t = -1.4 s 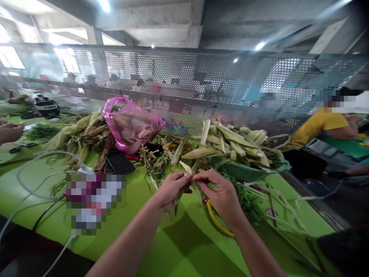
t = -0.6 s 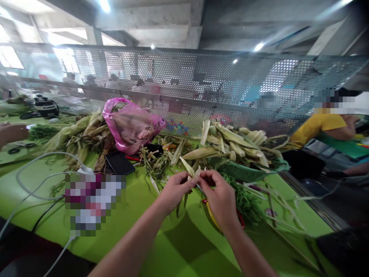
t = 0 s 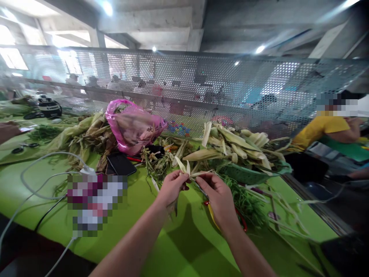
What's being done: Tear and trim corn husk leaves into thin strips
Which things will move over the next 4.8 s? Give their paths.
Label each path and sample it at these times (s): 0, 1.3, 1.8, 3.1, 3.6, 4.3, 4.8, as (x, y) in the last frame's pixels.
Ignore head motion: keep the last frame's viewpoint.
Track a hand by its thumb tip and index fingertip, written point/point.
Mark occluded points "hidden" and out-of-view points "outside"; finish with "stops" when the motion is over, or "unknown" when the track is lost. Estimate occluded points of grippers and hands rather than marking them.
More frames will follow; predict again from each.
folded corn husk strips: (188, 174) (196, 177) (196, 182) (192, 186) (190, 185) (194, 180) (195, 180)
left hand: (190, 174)/(188, 179) (196, 188)/(197, 193) (196, 189)/(197, 193) (194, 192)/(192, 195) (196, 193)/(193, 197) (197, 185)/(191, 177) (191, 180)/(190, 181)
right hand: (197, 179)/(197, 178) (198, 180)/(197, 177) (204, 178)/(206, 177) (197, 185)/(197, 190) (197, 187)/(194, 178) (200, 182)/(199, 181) (203, 179)/(202, 180)

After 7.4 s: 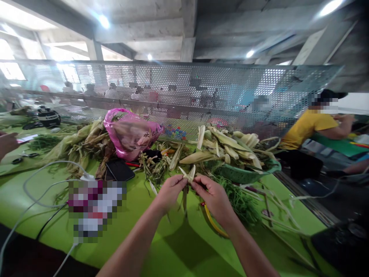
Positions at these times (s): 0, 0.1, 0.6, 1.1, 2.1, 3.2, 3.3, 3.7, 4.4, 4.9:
folded corn husk strips: (189, 179) (188, 179) (191, 181) (196, 184) (190, 178) (188, 179) (188, 179) (188, 180) (195, 185) (199, 188)
left hand: (191, 179)/(189, 187) (191, 177)/(189, 186) (193, 182)/(191, 193) (196, 191)/(201, 192) (188, 181)/(193, 184) (192, 181)/(190, 187) (191, 179)/(190, 185) (188, 177)/(189, 181) (195, 189)/(195, 195) (197, 195)/(202, 199)
right hand: (192, 182)/(193, 189) (192, 182)/(195, 190) (198, 178)/(199, 181) (196, 179)/(195, 181) (191, 181)/(194, 188) (192, 184)/(193, 190) (193, 184)/(196, 192) (194, 183)/(196, 189) (200, 177)/(200, 179) (196, 180)/(199, 183)

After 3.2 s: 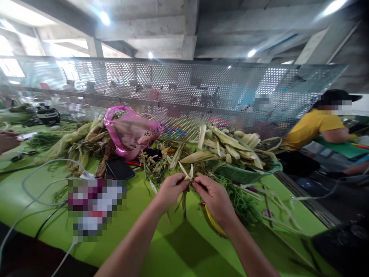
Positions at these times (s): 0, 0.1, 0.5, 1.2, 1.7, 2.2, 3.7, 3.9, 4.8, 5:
folded corn husk strips: (189, 179) (190, 179) (189, 180) (196, 185) (200, 188) (190, 181) stops
left hand: (193, 181)/(191, 187) (192, 179)/(191, 184) (189, 177)/(190, 181) (196, 189)/(196, 195) (198, 195)/(203, 199) (194, 185)/(193, 186) (189, 182)/(187, 182) (187, 185)/(187, 183) (182, 179)/(185, 179) (184, 180)/(186, 181)
right hand: (193, 184)/(194, 190) (194, 184)/(197, 192) (195, 183)/(197, 189) (201, 177)/(201, 179) (197, 180)/(200, 183) (195, 180)/(196, 178) (192, 181)/(193, 185) (194, 180)/(194, 185) (187, 189)/(190, 188) (189, 187)/(191, 187)

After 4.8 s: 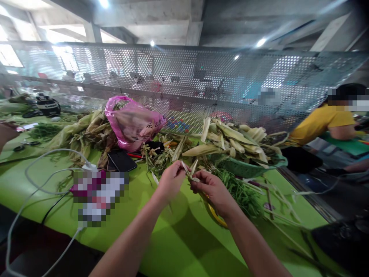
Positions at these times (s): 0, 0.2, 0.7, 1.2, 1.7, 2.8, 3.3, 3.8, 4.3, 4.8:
folded corn husk strips: (190, 176) (191, 175) (190, 173) (193, 175) (195, 177) (199, 180) (193, 173) (192, 171) (189, 171) (187, 170)
left hand: (185, 172)/(188, 172) (187, 173)/(189, 173) (190, 175)/(190, 175) (194, 176)/(193, 176) (195, 181)/(197, 181) (201, 184)/(195, 185) (194, 172)/(190, 178) (191, 170)/(188, 173) (191, 170)/(189, 171) (188, 168)/(185, 172)
right hand: (191, 182)/(193, 181) (192, 180)/(194, 179) (196, 175)/(194, 178) (197, 175)/(197, 179) (198, 174)/(200, 177) (201, 171)/(202, 171) (198, 172)/(201, 178) (199, 171)/(198, 169) (188, 178)/(190, 181) (194, 173)/(193, 177)

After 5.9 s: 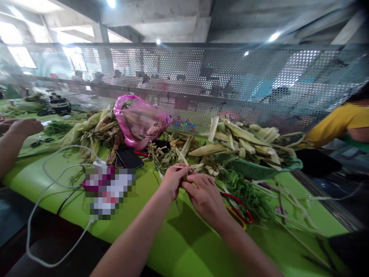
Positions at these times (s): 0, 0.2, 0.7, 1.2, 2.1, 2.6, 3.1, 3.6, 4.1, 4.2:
folded corn husk strips: (189, 172) (190, 172) (200, 175) (194, 173) (199, 174) (197, 173) (198, 179) (200, 175) stops
left hand: (193, 166)/(189, 168) (194, 167)/(190, 169) (205, 174)/(203, 177) (196, 172)/(193, 174) (202, 177)/(200, 179) (200, 176)/(198, 179) (200, 189)/(201, 193) (204, 178)/(202, 177) (200, 175)/(200, 177) (199, 174)/(199, 176)
right hand: (190, 186)/(180, 184) (190, 185)/(185, 185) (205, 173)/(206, 173) (202, 177)/(201, 174) (203, 173)/(207, 172) (204, 176)/(200, 176) (199, 181)/(200, 174) (204, 174)/(207, 174) stops

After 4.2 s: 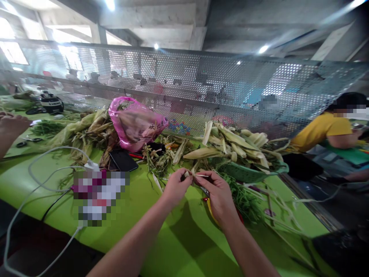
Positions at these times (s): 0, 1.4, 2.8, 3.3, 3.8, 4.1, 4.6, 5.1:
folded corn husk strips: (192, 175) (192, 184) (189, 183) (192, 180) (198, 184) (193, 177) (192, 178) (190, 173)
left hand: (192, 177)/(192, 179) (190, 190)/(190, 191) (195, 189)/(196, 186) (197, 186)/(196, 189) (202, 194)/(200, 198) (197, 180)/(195, 184) (196, 184)/(195, 187) (195, 175)/(191, 177)
right hand: (198, 177)/(199, 175) (197, 185)/(194, 187) (195, 183)/(193, 178) (198, 178)/(197, 177) (200, 176)/(202, 179) (200, 175)/(200, 172) (198, 179)/(195, 177) (198, 179)/(194, 173)

